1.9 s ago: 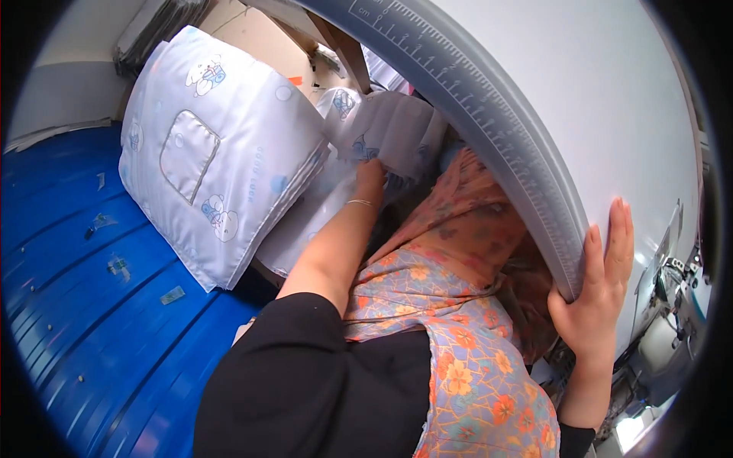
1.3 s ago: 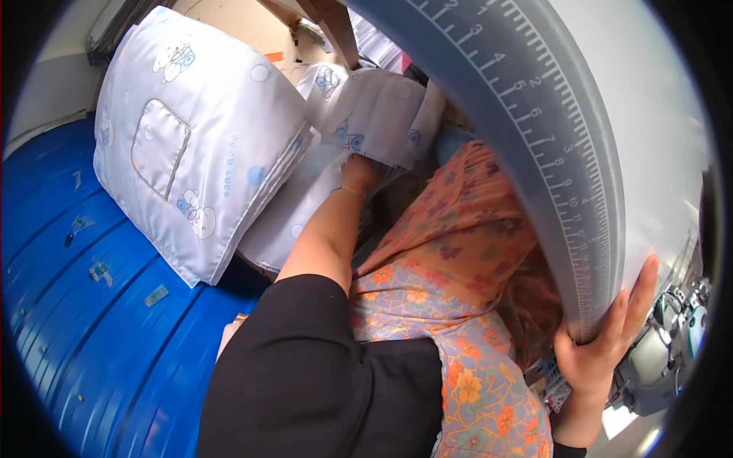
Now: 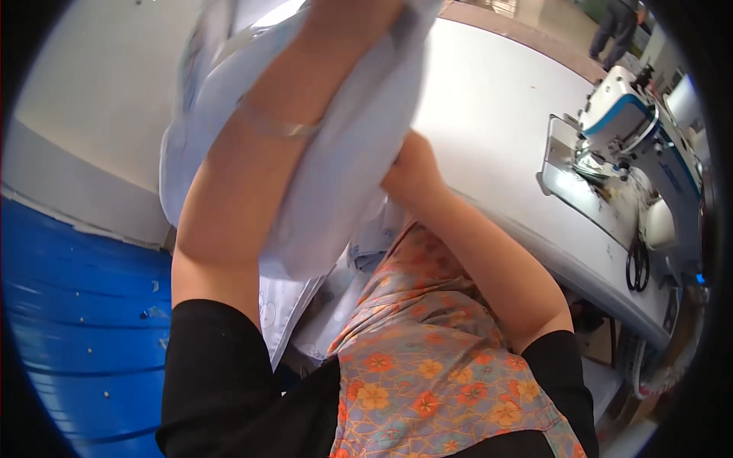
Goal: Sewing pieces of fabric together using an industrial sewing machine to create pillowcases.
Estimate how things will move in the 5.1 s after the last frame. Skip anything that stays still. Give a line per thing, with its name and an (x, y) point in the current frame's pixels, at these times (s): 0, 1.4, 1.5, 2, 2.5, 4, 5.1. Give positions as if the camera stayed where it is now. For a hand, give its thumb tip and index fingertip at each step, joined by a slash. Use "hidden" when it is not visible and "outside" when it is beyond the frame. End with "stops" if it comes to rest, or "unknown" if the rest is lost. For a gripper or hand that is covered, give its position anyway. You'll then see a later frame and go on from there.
long white printed satin fabric piece: (338, 160) (418, 151) (418, 151) (457, 147) (429, 31) (431, 37) (442, 31)
white bunny-print fabric panel with pocket: hidden (257, 265) (255, 264) (317, 183) (456, 146) (506, 153) (526, 150)
left hand: outside (312, 273)/(311, 262) (304, 267)/(303, 262) (368, 99)/(376, 78) (548, 151)/(547, 131) (539, 176)/(554, 165) (563, 174)/(563, 170)
right hand: (362, 171)/(361, 118) (546, 226)/(555, 189) (543, 219)/(551, 183) (516, 213)/(524, 178) (512, 223)/(527, 196) (552, 219)/(549, 204) (565, 202)/(561, 193)

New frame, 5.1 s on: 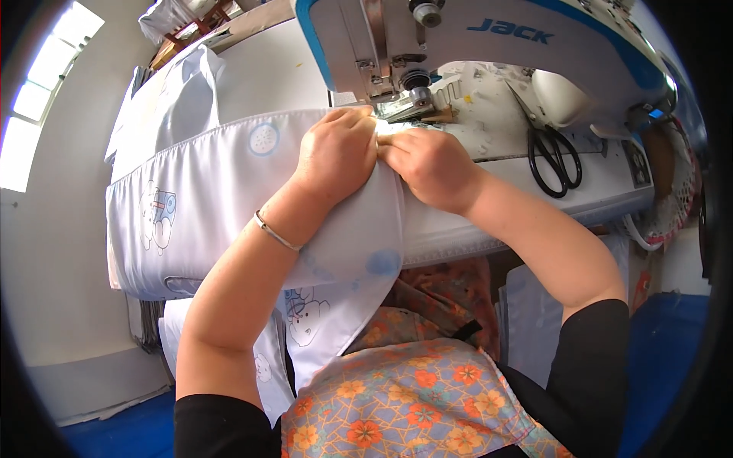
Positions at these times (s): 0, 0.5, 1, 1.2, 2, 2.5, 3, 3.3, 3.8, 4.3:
long white printed satin fabric piece: (178, 103) (171, 115) (169, 118) (174, 104) (176, 94) (179, 94) (179, 84) (178, 78) (180, 71) (163, 103)
white bunny-print fabric panel with pocket: (240, 206) (243, 227) (225, 255) (224, 229) (246, 195) (269, 247) (266, 264) (266, 259) (269, 254) (277, 202)
left hand: (374, 135)/(373, 128) (372, 170)/(380, 150) (406, 210)/(370, 164) (368, 193)/(362, 180) (373, 164)/(373, 155) (356, 174)/(372, 155) (355, 172)/(373, 156) (355, 158)/(371, 145) (377, 159)/(369, 134) (198, 134)/(183, 107)
right hand: (396, 163)/(387, 155) (401, 288)/(399, 268) (352, 378)/(333, 361) (345, 427)/(327, 402) (396, 187)/(386, 176) (337, 243)/(323, 217) (312, 244)/(298, 218) (309, 239)/(294, 213) (301, 215)/(285, 190) (242, 94)/(225, 76)

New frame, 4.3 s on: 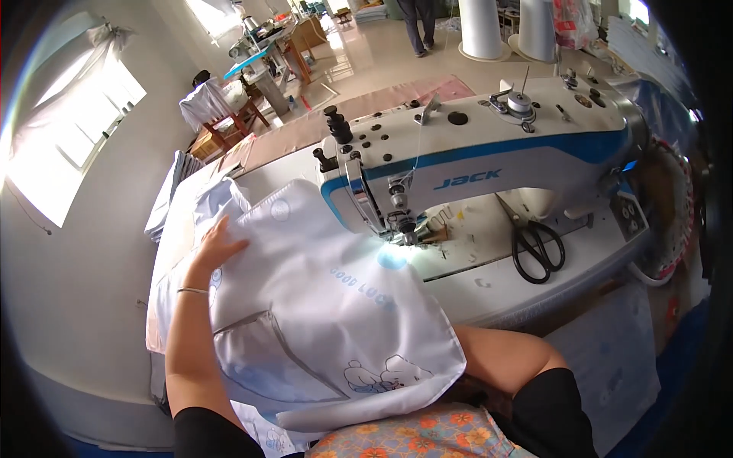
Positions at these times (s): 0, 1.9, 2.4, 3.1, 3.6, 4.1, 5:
long white printed satin fabric piece: (212, 204) hidden hidden hidden hidden hidden (399, 349)
white bunny-print fabric panel with pocket: (309, 303) (280, 291) (287, 293) (287, 290) (295, 298) (290, 306) (266, 289)
left hand: (243, 238)/(230, 212) (381, 276)/(391, 256) (391, 282)/(392, 252) (401, 279)/(394, 250) (378, 293)/(379, 268) (231, 408)/(254, 409) (137, 360)/(128, 350)
right hand: (286, 225)/(272, 206) (334, 303)/(315, 293) (344, 343)/(336, 329) (392, 341)/(384, 330) (392, 334)/(387, 312) (357, 374)/(346, 360) (379, 413)/(359, 400)

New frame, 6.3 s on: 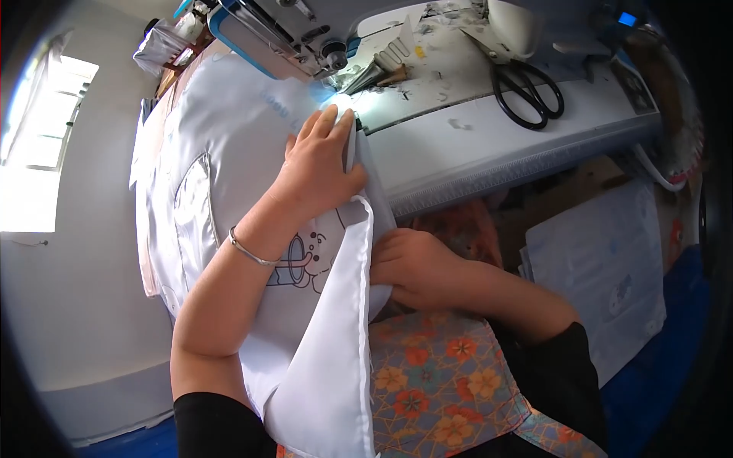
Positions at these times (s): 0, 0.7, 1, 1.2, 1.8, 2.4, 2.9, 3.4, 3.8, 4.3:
long white printed satin fabric piece: (379, 223) (354, 216) (343, 213) (297, 240) (361, 159) (377, 187) hidden hidden hidden hidden
white bunny-print fabric panel with pocket: (246, 200) (252, 222) (257, 207) (217, 154) (232, 203) (241, 206) (243, 203) (249, 211) (250, 205) (249, 198)
left hand: (352, 165)/(345, 111) (239, 226)/(215, 197) (209, 191)/(210, 162) (203, 178)/(206, 152) (334, 137)/(347, 113) (353, 152)/(351, 122) (355, 138)/(352, 123) (344, 136)/(344, 115) (349, 138)/(350, 113) (349, 130)/(347, 117)
right hand: (381, 288)/(359, 280) (382, 265)/(359, 257) (380, 261)/(361, 256) (379, 261)/(360, 254) (349, 190)/(350, 207) (376, 269)/(364, 247) (369, 262)/(358, 241) (376, 141)/(368, 121) (367, 106)/(365, 90) (364, 107)/(348, 93)

